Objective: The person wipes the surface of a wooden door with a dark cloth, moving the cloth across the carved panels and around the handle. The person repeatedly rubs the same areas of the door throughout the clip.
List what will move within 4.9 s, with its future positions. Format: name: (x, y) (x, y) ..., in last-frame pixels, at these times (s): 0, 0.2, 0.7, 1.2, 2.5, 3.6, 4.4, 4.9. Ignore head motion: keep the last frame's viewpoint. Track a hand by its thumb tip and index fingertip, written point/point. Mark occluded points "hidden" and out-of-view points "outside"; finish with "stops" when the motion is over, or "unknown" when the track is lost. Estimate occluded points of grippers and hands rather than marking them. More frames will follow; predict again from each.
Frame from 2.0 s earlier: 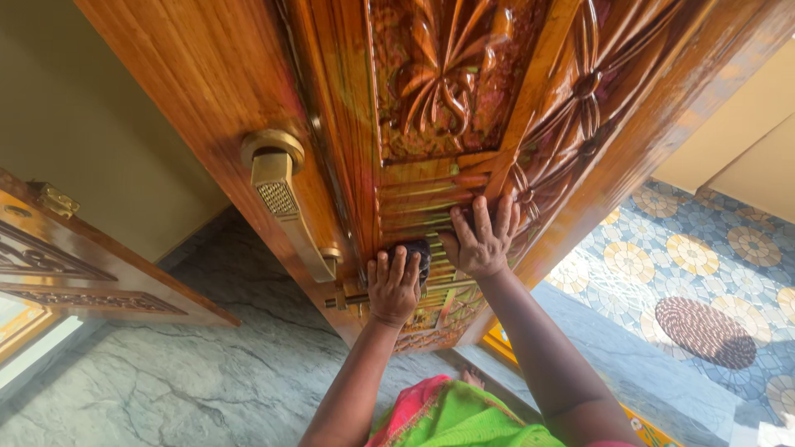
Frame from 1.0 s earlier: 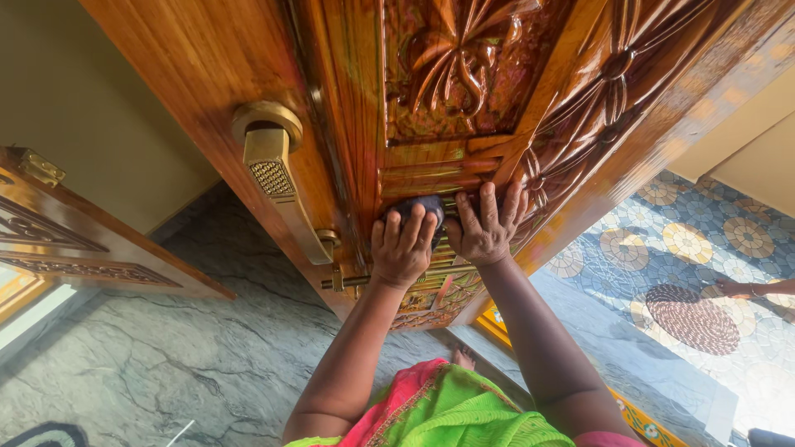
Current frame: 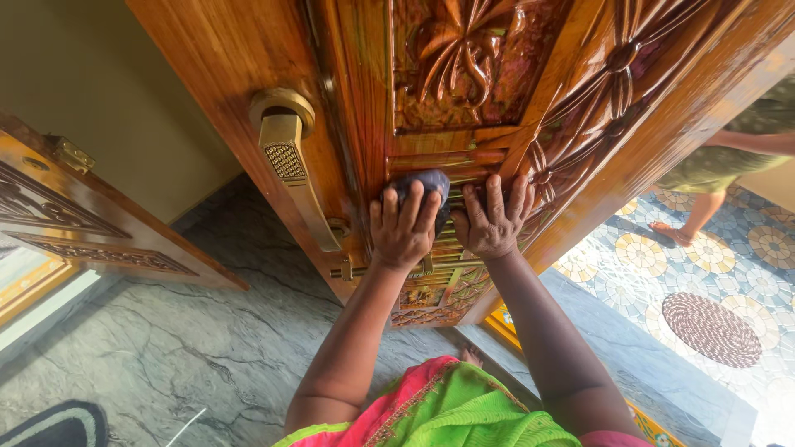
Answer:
dark dotted cloth: (425, 195) (424, 237) (449, 91) (432, 232) (435, 255) (452, 166) (404, 126) (408, 222)
left hand: (436, 210)/(437, 196) (431, 244)/(438, 229) (439, 94)/(434, 48) (431, 243)/(441, 228) (426, 270)/(435, 247) (377, 221)/(367, 198) (350, 229)/(319, 229) (341, 248)/(311, 223)
right hand: (455, 210)/(466, 183) (456, 205)/(467, 179) (456, 205)/(468, 179) (461, 207)/(470, 183) (465, 218)/(467, 195) (419, 171)/(428, 131) (391, 161)/(382, 133) (384, 243)/(369, 225)

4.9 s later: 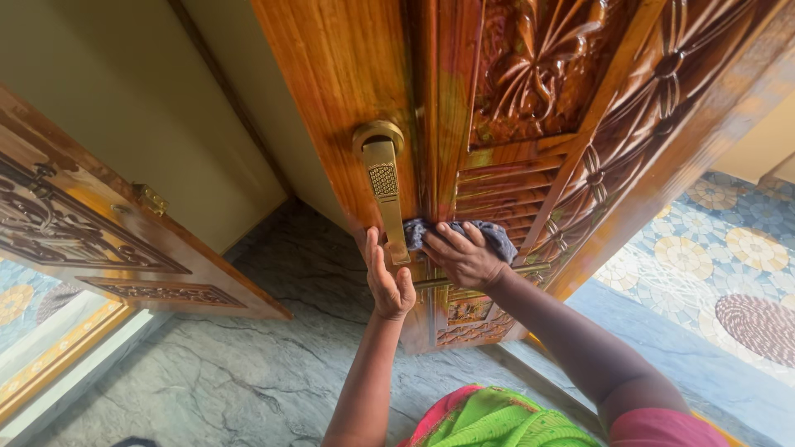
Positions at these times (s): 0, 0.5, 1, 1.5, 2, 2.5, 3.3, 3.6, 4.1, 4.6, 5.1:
dark dotted cloth: (460, 238) (446, 259) (473, 211) (478, 274) (590, 156) (537, 269) (598, 227) (559, 267) (708, 103) (501, 252) (563, 231)
left hand: (404, 267)/(377, 245) (433, 259)/(412, 250) (451, 224)/(433, 201) (461, 225)/(437, 204) (470, 230)/(446, 208) (470, 231)/(446, 208) (465, 227)/(449, 202) (464, 227)/(449, 205) (463, 230)/(449, 207) stops
right hand: (438, 261)/(423, 244) (463, 263)/(447, 251) (474, 211)/(474, 175) (512, 283)/(493, 267) (597, 157)/(613, 117) (549, 269)/(544, 258) (586, 245)/(608, 195) (557, 271)/(554, 251) (658, 104)/(735, 43) (505, 269)/(506, 249) (538, 235)/(569, 191)

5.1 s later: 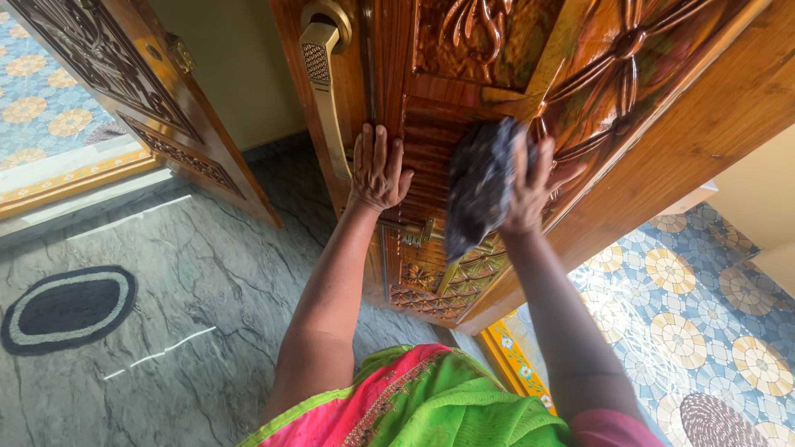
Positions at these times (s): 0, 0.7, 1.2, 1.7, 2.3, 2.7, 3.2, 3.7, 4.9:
dark dotted cloth: (482, 184) (415, 184) (389, 231) (390, 245) (377, 247) (377, 286) (374, 271) (369, 272) (407, 279)
left hand: (410, 169)/(398, 138) (400, 184)/(398, 156) (387, 252)/(386, 228) (394, 259)/(375, 219) (367, 227)/(372, 223) (380, 242)/(395, 240) (346, 229)/(362, 220) (323, 245)/(337, 244) (360, 262)/(344, 231)
right hand: (463, 183)/(496, 142) (422, 186)/(425, 164) (400, 247)/(396, 233) (409, 237)/(409, 220) (421, 255)/(421, 246) (384, 264)/(389, 235) (410, 260)/(409, 253) (419, 256)/(410, 251) (473, 260)/(469, 256)

